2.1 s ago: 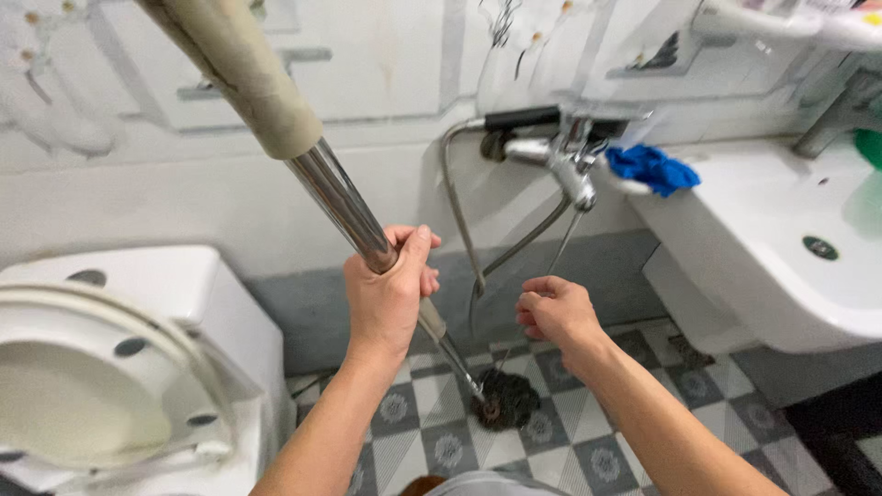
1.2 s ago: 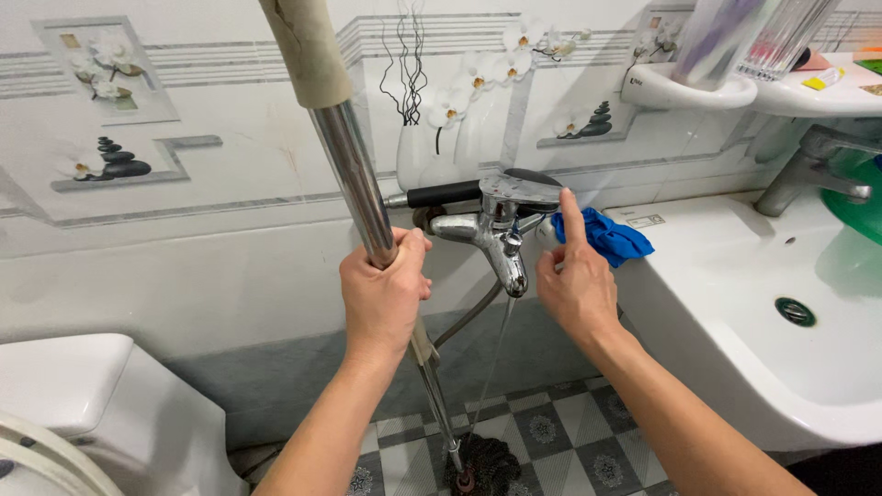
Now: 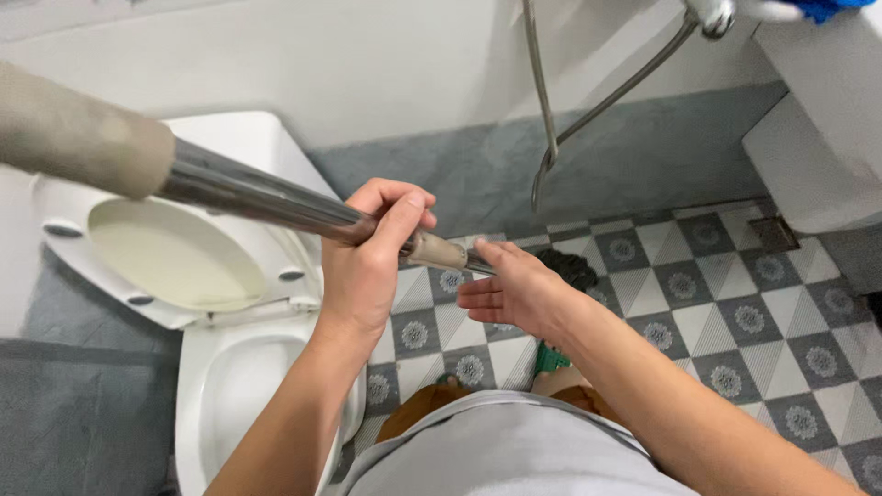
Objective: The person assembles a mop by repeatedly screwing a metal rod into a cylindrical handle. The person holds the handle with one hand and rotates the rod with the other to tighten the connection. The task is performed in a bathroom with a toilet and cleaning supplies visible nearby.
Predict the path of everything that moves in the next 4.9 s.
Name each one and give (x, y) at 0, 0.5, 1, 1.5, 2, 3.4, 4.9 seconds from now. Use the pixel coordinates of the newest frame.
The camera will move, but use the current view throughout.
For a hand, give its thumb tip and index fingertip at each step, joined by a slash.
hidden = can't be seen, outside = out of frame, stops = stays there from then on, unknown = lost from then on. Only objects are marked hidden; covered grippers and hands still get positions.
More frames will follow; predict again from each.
metal-handled string mop: (438, 251) (416, 318) (429, 332) (401, 356) (273, 426) (248, 346) (353, 329)
left hand: (415, 198)/(427, 204) (274, 326)/(298, 304) (268, 394)/(292, 346) (299, 463)/(311, 421) outside (85, 448)/(95, 438) (217, 386)/(228, 385)
right hand: (480, 241)/(475, 257) (447, 288)/(446, 298) (465, 297)/(464, 309) (428, 316)/(424, 329) (322, 370)/(323, 382) (300, 304)/(299, 317) (388, 298)/(389, 309)

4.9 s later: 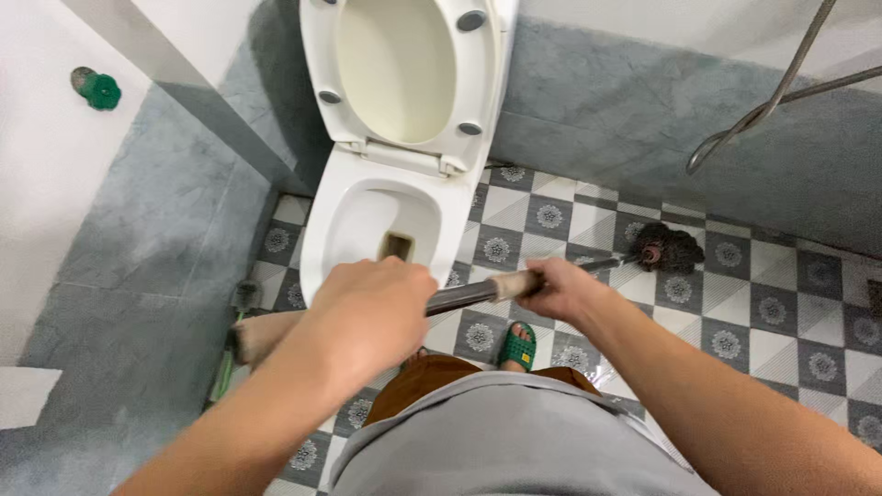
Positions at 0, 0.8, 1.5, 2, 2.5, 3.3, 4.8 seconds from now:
metal-handled string mop: (513, 285) (447, 268) (650, 259) (671, 266) (566, 288) (636, 294) (574, 309)
left hand: (412, 313)/(414, 313) (314, 298)/(325, 280) (610, 272)/(617, 264) (627, 283)/(630, 283) (497, 295)/(499, 282) (584, 285)/(584, 282) (524, 319)/(508, 307)
right hand: (529, 257)/(520, 268) (481, 243)/(472, 252) (655, 242)/(635, 246) (672, 250)/(656, 256) (566, 274)/(551, 281) (637, 278)/(619, 283) (566, 291)/(560, 299)

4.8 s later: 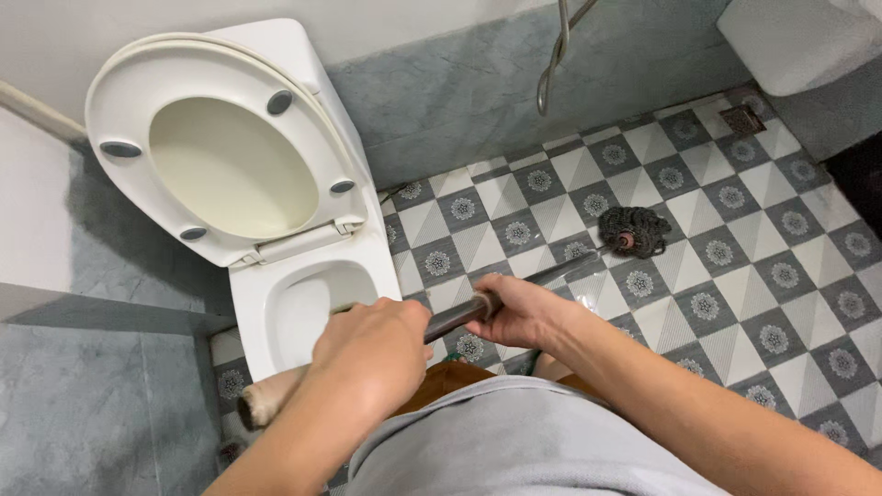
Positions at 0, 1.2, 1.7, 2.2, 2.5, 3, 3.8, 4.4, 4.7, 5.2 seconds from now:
metal-handled string mop: (482, 304) (622, 259) (539, 296) (611, 191) (680, 149) (592, 221) (556, 225) (633, 191) (563, 230) (513, 257)
left hand: (425, 354)/(409, 348) (586, 292)/(579, 292) (505, 356)/(490, 326) (573, 229)/(575, 227) (660, 181)/(654, 177) (543, 244)/(540, 247) (491, 241)/(494, 246) (602, 213)/(602, 208) (508, 243)/(511, 244) (448, 277)/(447, 263)
right hand: (478, 282)/(477, 293) (593, 252)/(601, 256) (513, 283)/(521, 288) (591, 183)/(595, 188) (655, 146)/(660, 151) (569, 213)/(573, 218) (539, 217)/(543, 223) (620, 184)/(626, 190) (551, 220)/(552, 226) (502, 244)/(509, 253)

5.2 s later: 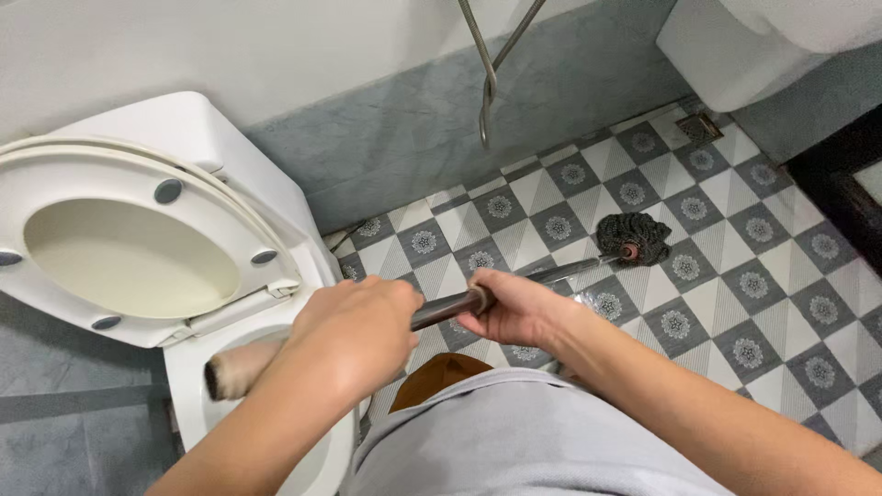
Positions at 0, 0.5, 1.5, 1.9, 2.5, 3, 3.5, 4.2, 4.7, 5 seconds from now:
metal-handled string mop: (477, 299) (590, 254) (674, 291) (632, 372) (707, 413) outside outside outside outside outside
left hand: (407, 342)/(406, 324) (548, 281)/(548, 280) (650, 318)/(643, 319) (596, 445)/(582, 415) (675, 463)/(655, 432) outside outside outside outside outside
right hand: (466, 280)/(474, 288) (569, 242)/(575, 250) (640, 272)/(645, 279) (594, 340)/(597, 352) (662, 373)/(668, 386) outside outside outside outside outside/(875, 256)

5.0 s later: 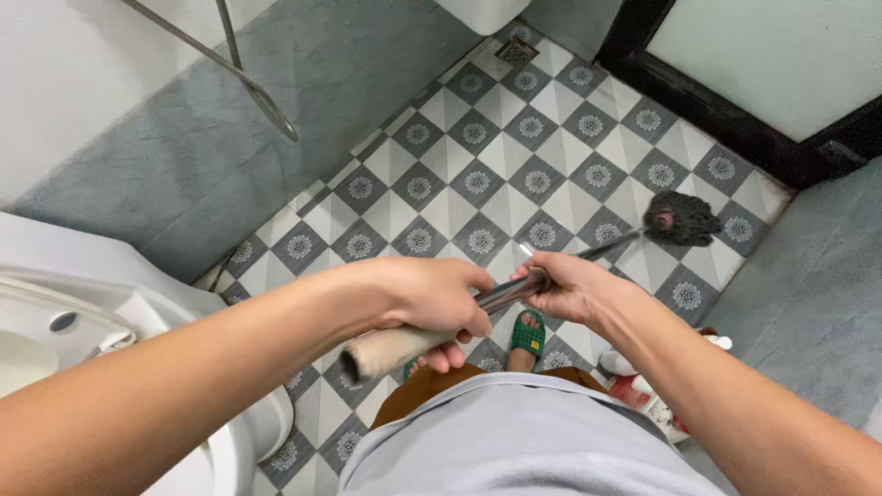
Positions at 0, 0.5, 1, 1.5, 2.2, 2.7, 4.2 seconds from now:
metal-handled string mop: (535, 281) (544, 268) (675, 243) (559, 176) (484, 162) (508, 184) (342, 425)
left hand: (473, 332)/(483, 322) (529, 321)/(524, 319) (707, 261)/(703, 264) (559, 210)/(548, 209) (472, 227)/(461, 226) (513, 217)/(506, 222) outside
right hand: (530, 260)/(528, 269) (527, 245)/(531, 248) (654, 218)/(661, 224) (539, 151)/(553, 148) (478, 124)/(484, 124) (497, 166)/(506, 167) (349, 389)/(357, 386)

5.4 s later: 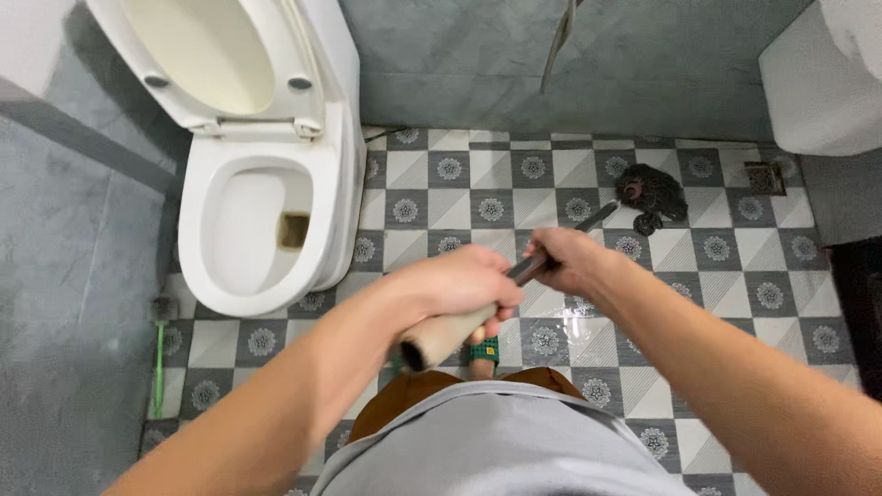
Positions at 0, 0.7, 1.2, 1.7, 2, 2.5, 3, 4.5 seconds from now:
metal-handled string mop: (539, 260) (297, 343) (233, 330) (346, 283) (455, 258) (481, 267) (311, 346) outside
left hand: (519, 298)/(516, 300) (213, 447)/(229, 448) (146, 424)/(155, 421) (291, 356)/(311, 338) (427, 309)/(433, 301) (452, 317)/(455, 310) (217, 449)/(239, 432) outside
right hand: (531, 240)/(536, 241) (316, 307)/(319, 309) (258, 299)/(262, 297) (358, 256)/(362, 255) (459, 235)/(462, 236) (485, 246)/(487, 253) (324, 320)/(332, 317) (456, 480)/(460, 477)

